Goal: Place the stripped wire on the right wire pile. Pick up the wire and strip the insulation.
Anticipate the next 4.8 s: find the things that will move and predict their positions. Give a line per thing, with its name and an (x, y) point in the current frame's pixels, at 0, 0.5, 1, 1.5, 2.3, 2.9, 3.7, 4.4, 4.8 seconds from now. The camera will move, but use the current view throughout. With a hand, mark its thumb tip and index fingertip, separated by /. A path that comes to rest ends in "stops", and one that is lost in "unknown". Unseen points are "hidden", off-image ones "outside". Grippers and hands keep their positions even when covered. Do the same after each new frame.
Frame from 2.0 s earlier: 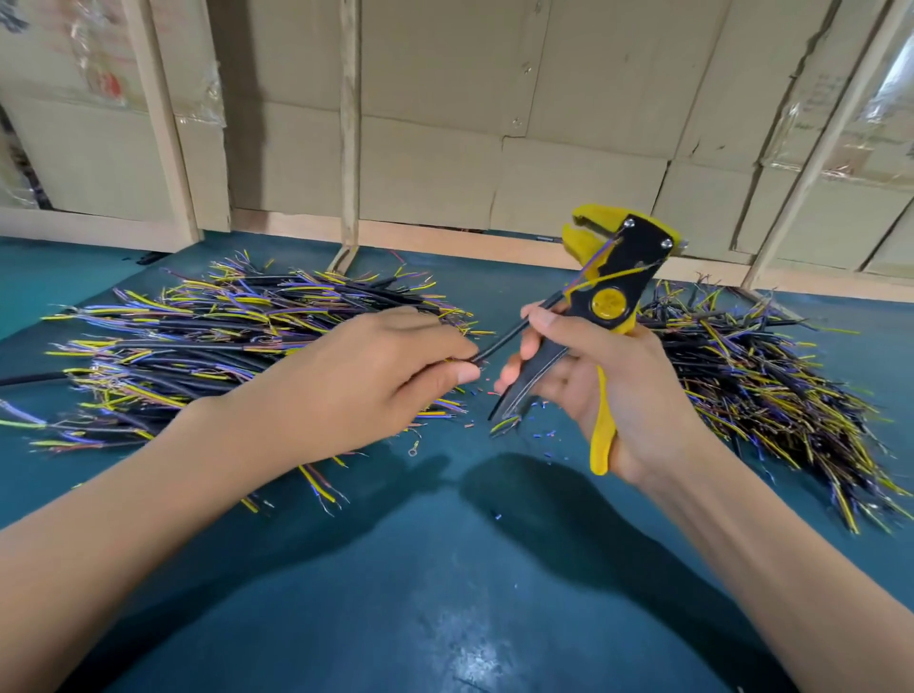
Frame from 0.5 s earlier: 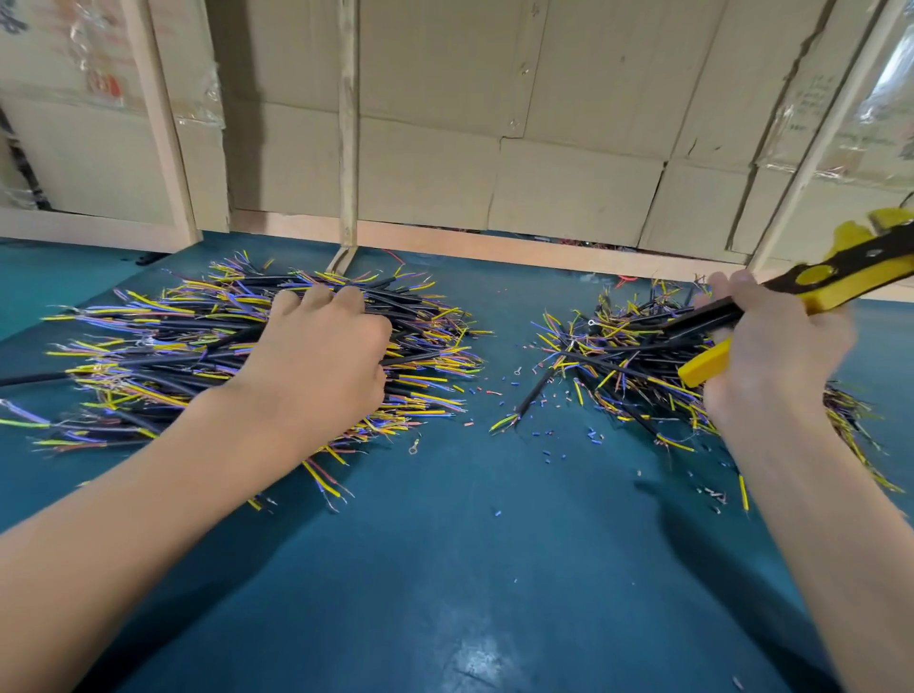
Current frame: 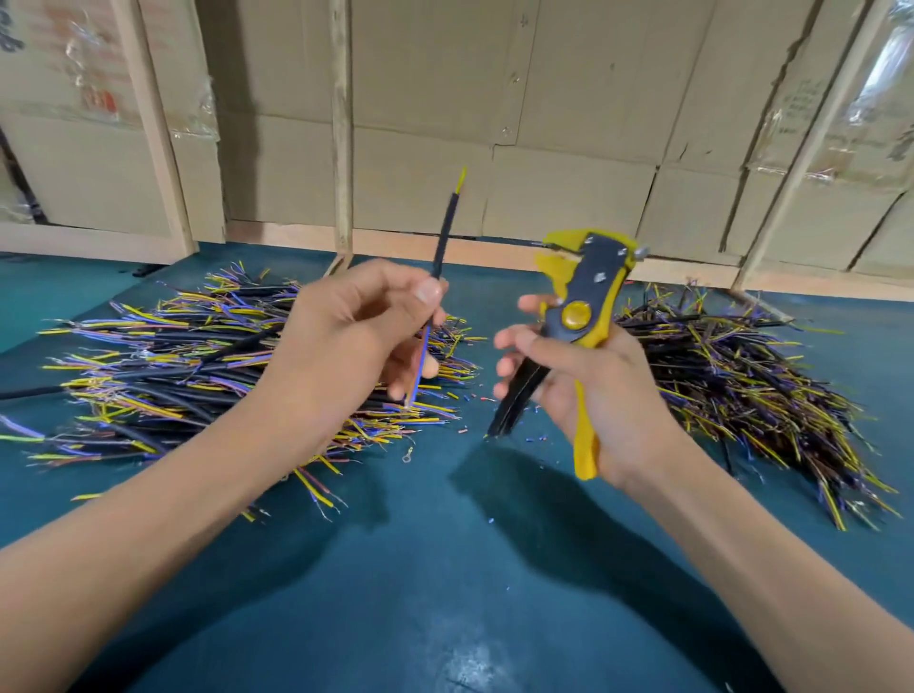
yellow and black wire stripper: (577, 314) (520, 352) (599, 312) (599, 311) (581, 318) (549, 338) (547, 350) (568, 333) (567, 335)
black wire with colored cores: (436, 279) (424, 276) (476, 372) (463, 359) (425, 377) (375, 444) (409, 440) (403, 445) (403, 448)
left hand: (438, 289)/(439, 299) (433, 290)/(429, 286) (462, 403)/(465, 385) (459, 356)/(465, 369) (482, 338)/(472, 361) (451, 350)/(454, 368) (452, 322)/(460, 345) (485, 338)/(495, 348) (456, 354)/(440, 347)
right hand: (512, 342)/(516, 311) (452, 403)/(447, 353) (519, 329)/(536, 295) (525, 322)/(540, 302) (500, 336)/(522, 298) (469, 364)/(495, 323) (474, 349)/(508, 305) (474, 355)/(492, 329) (469, 364)/(484, 341)

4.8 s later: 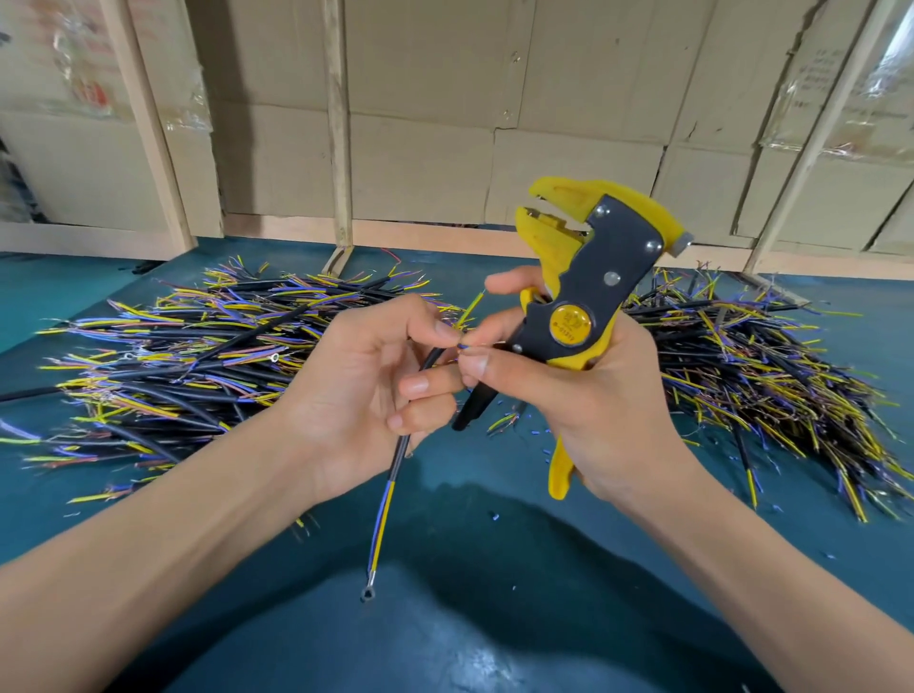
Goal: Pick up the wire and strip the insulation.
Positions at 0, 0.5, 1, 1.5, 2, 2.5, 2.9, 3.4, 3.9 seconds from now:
yellow and black wire stripper: (571, 324) (567, 314) (539, 339) (530, 341) (525, 367) (525, 368) (520, 361) (512, 353) (508, 355)
black wire with colored cores: (401, 446) (401, 452) (387, 421) (355, 370) (355, 382) (352, 388) (353, 384) (367, 383) (416, 384)
left hand: (455, 347)/(438, 339) (449, 366)/(438, 353) (419, 329)/(389, 316) (408, 295)/(370, 267) (416, 304)/(389, 272) (413, 309)/(398, 282) (413, 300)/(393, 282) (417, 291)/(424, 279) (420, 314)/(446, 281)
right hand: (469, 356)/(483, 332) (474, 355)/(490, 299) (480, 370)/(473, 355) (489, 351)/(470, 377) (479, 383)/(463, 405) (474, 392)/(464, 417) (470, 385)/(475, 423) (458, 384)/(455, 414) (454, 389)/(454, 419)

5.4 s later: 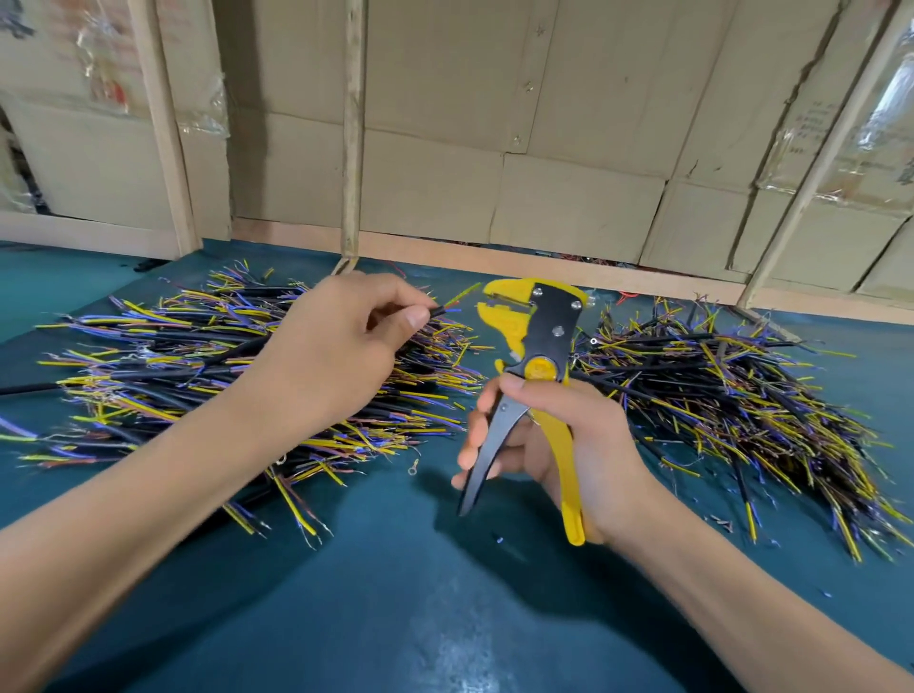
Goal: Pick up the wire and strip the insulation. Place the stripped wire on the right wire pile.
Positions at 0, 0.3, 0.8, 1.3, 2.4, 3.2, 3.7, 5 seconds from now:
yellow and black wire stripper: (540, 370) (544, 368) (528, 379) (539, 377) (605, 327) (779, 295) (618, 334) (599, 331)
black wire with colored cores: (417, 320) (405, 301) (418, 303) (417, 320) (492, 309) hidden hidden hidden
black wire with colored cores: hidden hidden hidden hidden hidden hidden (344, 257) (510, 349)
left hand: (419, 308)/(436, 310) (404, 288)/(421, 282) (410, 292)/(420, 281) (438, 301)/(447, 295) (425, 298)/(432, 310) (349, 295)/(353, 299) (292, 228)/(292, 235) (483, 382)/(514, 378)
right hand: (495, 387)/(480, 417) (495, 387)/(479, 409) (486, 393)/(470, 412) (490, 399)/(480, 427) (541, 320)/(513, 329) (689, 293)/(718, 280) (561, 349)/(575, 324) (528, 344)/(525, 339)

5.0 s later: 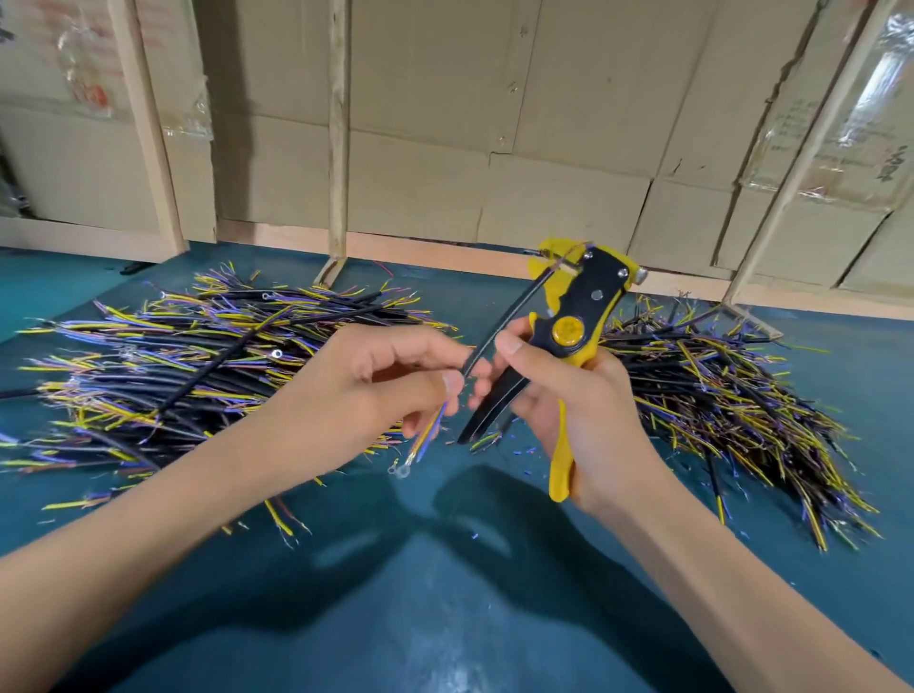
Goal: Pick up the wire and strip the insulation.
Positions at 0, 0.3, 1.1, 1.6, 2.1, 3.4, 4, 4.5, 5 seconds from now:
yellow and black wire stripper: (568, 332) (610, 312) (601, 320) (582, 326) (620, 324) (582, 335) (568, 334) (553, 341) (511, 378)
black wire with colored cores: (483, 350) (464, 418) (462, 439) (476, 460) (431, 320) (402, 258) (426, 391) (388, 385) (373, 396)
left hand: (455, 383)/(486, 378) (423, 449)/(434, 468) (506, 399)/(495, 421) (470, 364)/(480, 351) (427, 345)/(427, 362) (395, 256)/(394, 248) (407, 397)/(439, 369) (420, 378)/(417, 369) (417, 366)/(411, 387)
right hand: (500, 346)/(499, 340) (529, 334)/(540, 313) (517, 348)/(534, 317) (502, 360)/(512, 329) (543, 330)/(561, 326) (516, 347)/(528, 341) (490, 367)/(498, 337) (473, 374)/(487, 345) (435, 390)/(456, 374)

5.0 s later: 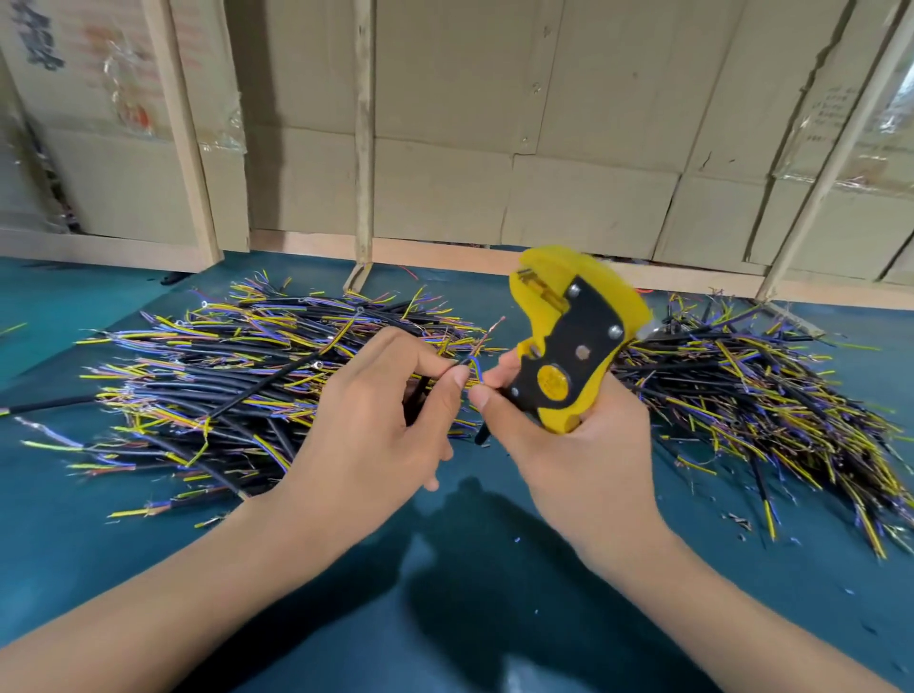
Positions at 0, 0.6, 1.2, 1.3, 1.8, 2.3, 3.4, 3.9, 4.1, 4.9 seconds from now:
yellow and black wire stripper: (553, 381) (572, 366) (563, 369) (579, 355) (576, 350) (540, 394) (557, 378) (543, 392) stops
black wire with colored cores: (416, 400) (427, 395) (415, 429) (422, 429) (385, 355) (396, 332) (349, 331) (352, 344) (354, 343) (370, 366)
black wire with colored cores: hidden hidden (392, 475) (396, 475) (379, 358) (396, 312) (345, 344) (344, 353) (343, 355) (361, 377)
left hand: (458, 371)/(452, 391) (467, 353)/(473, 391) (473, 385)/(451, 388) (471, 382)/(464, 393) (413, 335)/(434, 317) (393, 322)/(416, 296) (392, 311)/(392, 310) (399, 310)/(399, 326) (396, 305)/(398, 331) (424, 330)/(418, 350)
right hand: (476, 394)/(498, 378) (482, 384)/(501, 378) (476, 394)/(496, 397) (488, 383)/(508, 375) (512, 374)/(502, 379) (486, 428)/(467, 434) (502, 401)/(487, 412) (494, 408)/(479, 418) stops

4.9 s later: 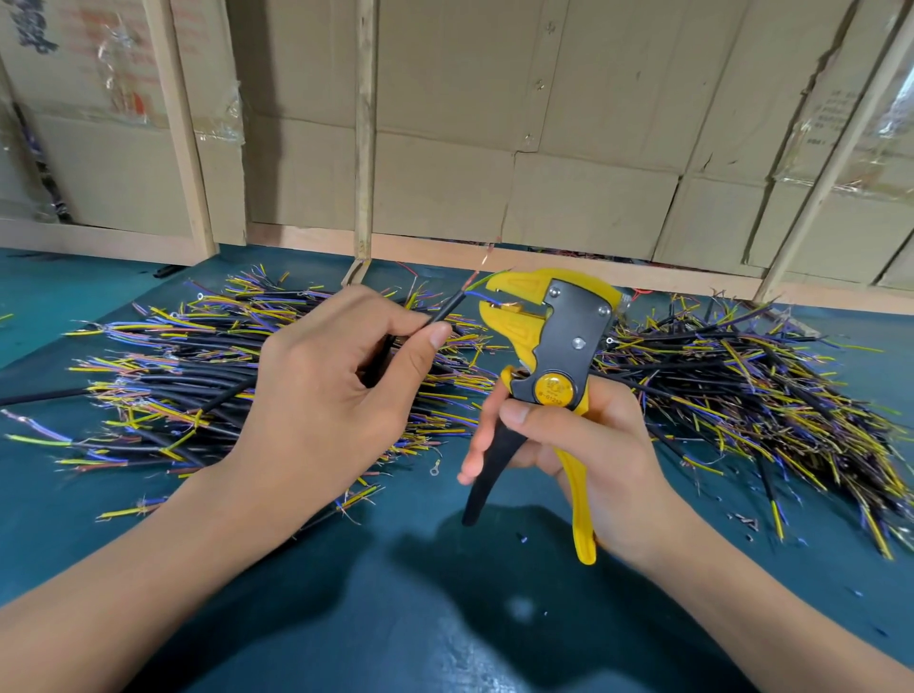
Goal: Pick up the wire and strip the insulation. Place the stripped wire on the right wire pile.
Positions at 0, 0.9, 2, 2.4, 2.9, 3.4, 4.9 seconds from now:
yellow and black wire stripper: (553, 390) (579, 370) (690, 333) (881, 298) (552, 373) (563, 370) (620, 341)
black wire with colored cores: (383, 357) (385, 354) (589, 322) (635, 323) (750, 327) stops
black wire with colored cores: (367, 372) (366, 363) (394, 367) (383, 348) (372, 316) (384, 323) (434, 445)
left hand: (433, 323)/(426, 344) (422, 320)/(409, 331) (433, 345)/(440, 260) (403, 295)/(433, 285) (330, 249)/(349, 243) (371, 273)/(401, 259) (478, 405)/(493, 398)
right hand: (504, 404)/(483, 413) (512, 390)/(509, 402) (638, 318)/(640, 324) (777, 278)/(816, 306) (470, 415)/(476, 397) (481, 410)/(484, 381) (534, 360)/(538, 339)

